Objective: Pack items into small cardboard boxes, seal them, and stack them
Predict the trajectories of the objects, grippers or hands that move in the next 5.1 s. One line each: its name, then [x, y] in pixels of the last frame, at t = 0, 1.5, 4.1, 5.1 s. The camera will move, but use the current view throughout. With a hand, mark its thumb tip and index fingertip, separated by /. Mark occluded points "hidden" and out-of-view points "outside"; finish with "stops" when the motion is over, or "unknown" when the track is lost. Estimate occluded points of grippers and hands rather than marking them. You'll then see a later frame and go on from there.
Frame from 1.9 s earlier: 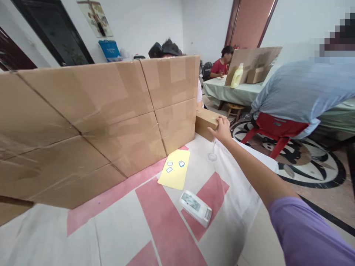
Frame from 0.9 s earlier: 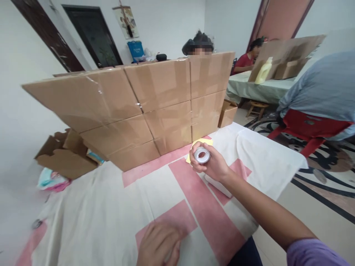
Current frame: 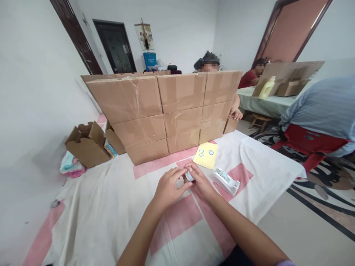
small roll of clear tape: [189, 176] [184, 177] [221, 141] [221, 141]
small cardboard box: [88, 146] [88, 146] hidden [135, 204]
pink and turquoise pouch: [71, 165] [71, 165] [67, 158] hidden
left hand: [189, 181]/[190, 171] [180, 168]/[187, 182] [76, 162]/[73, 162] unknown
right hand: [189, 168]/[186, 168] [188, 185]/[186, 179] unknown

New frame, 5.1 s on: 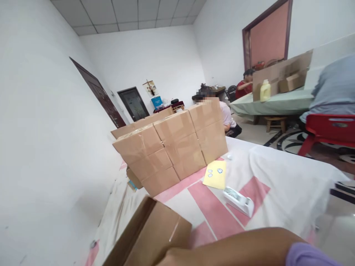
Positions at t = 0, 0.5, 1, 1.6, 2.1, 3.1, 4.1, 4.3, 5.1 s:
small cardboard box: [151, 235] [197, 231] outside outside outside outside [206, 258] [202, 247] [203, 246]
pink and turquoise pouch: hidden hidden [143, 237] [179, 243] [175, 220] [200, 243] hidden hidden hidden
right hand: outside outside [187, 238]/[152, 243] [199, 240]/[167, 208] [193, 216]/[169, 199] [238, 244]/[222, 219] [221, 218]/[210, 212] [253, 193]/[243, 192] [240, 199]/[242, 194]

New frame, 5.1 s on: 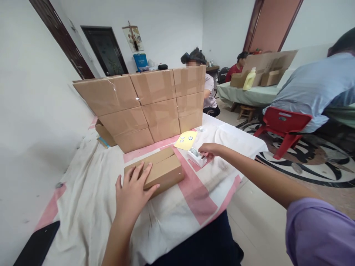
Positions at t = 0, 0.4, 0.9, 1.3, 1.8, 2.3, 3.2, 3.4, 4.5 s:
right hand: [196, 154]/[199, 150] [197, 155]/[200, 152] [204, 157]/[205, 159] [205, 158]/[205, 161] [204, 159]/[205, 162] [202, 157]/[204, 163] [203, 158]/[205, 164] [204, 160]/[207, 164] [204, 159]/[208, 162]

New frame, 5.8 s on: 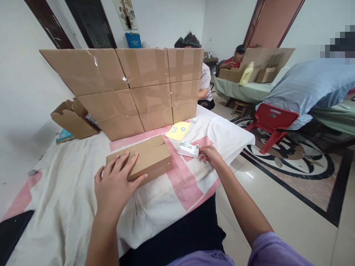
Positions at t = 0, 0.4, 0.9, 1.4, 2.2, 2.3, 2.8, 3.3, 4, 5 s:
small cardboard box: [143, 159] [143, 158] [145, 159] [150, 159] [154, 156] [154, 155] [153, 154] [149, 154] [147, 158] [147, 178]
right hand: [197, 149]/[200, 150] [198, 149]/[199, 151] [200, 147]/[201, 151] [176, 149]/[176, 137] [145, 145]/[146, 142] [143, 143]/[145, 140] [142, 144]/[147, 146] [146, 151]/[152, 149] [165, 157]/[154, 149] [196, 120]/[195, 120]

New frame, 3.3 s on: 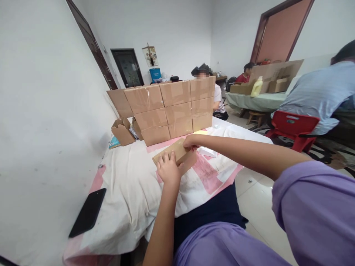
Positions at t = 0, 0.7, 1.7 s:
small cardboard box: [176, 157] [174, 160] [175, 176]
right hand: [180, 148]/[183, 147] [194, 151]/[185, 146] [212, 129]/[211, 129]

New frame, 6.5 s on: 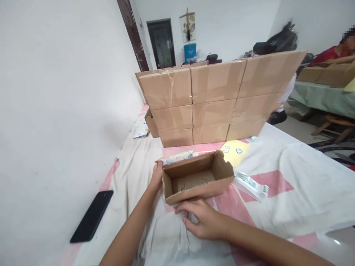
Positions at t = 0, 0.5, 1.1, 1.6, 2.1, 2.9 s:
small cardboard box: [197, 177] [193, 179] [202, 189] [198, 184] [195, 184] [197, 179]
blue and yellow printed pouch: [177, 157] [189, 164] hidden hidden hidden hidden
white tape dispenser: [251, 186] [251, 186] [251, 186] [251, 186] [251, 186] [243, 182]
left hand: [157, 154]/[162, 153] [165, 153]/[173, 147] [185, 192]/[185, 178] [180, 177]/[185, 158] [191, 186]/[190, 169] [191, 185]/[192, 166]
right hand: [186, 219]/[177, 215] [196, 210]/[196, 215] [237, 189]/[238, 173] [219, 180]/[224, 160] [218, 178]/[212, 163] [257, 177]/[250, 175]

